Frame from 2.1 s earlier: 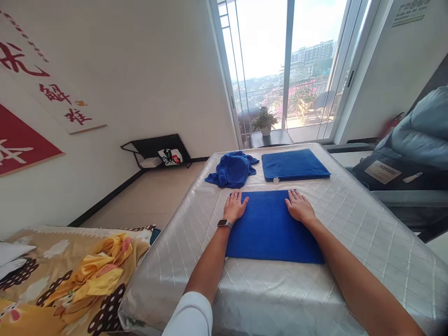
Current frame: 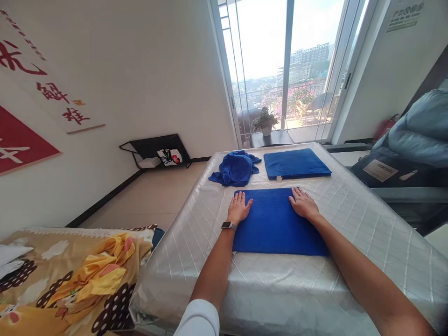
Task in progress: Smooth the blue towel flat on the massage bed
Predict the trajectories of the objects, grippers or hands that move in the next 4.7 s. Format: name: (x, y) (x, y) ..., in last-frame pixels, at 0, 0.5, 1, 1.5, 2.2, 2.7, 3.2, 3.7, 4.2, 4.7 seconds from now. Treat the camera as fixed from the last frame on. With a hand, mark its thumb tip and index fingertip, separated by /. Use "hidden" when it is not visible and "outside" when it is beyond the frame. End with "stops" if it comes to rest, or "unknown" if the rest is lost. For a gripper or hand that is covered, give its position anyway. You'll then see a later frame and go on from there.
left hand: (252, 199)/(244, 193) (252, 200)/(245, 193) (272, 205)/(270, 197) (282, 213)/(276, 202) (249, 222)/(241, 209) (261, 222)/(253, 209) (311, 233)/(301, 216) (249, 240)/(243, 222) unknown
right hand: (290, 197)/(293, 189) (293, 208)/(296, 197) (291, 215)/(294, 203) (292, 216)/(295, 204) (300, 229)/(300, 215) unknown

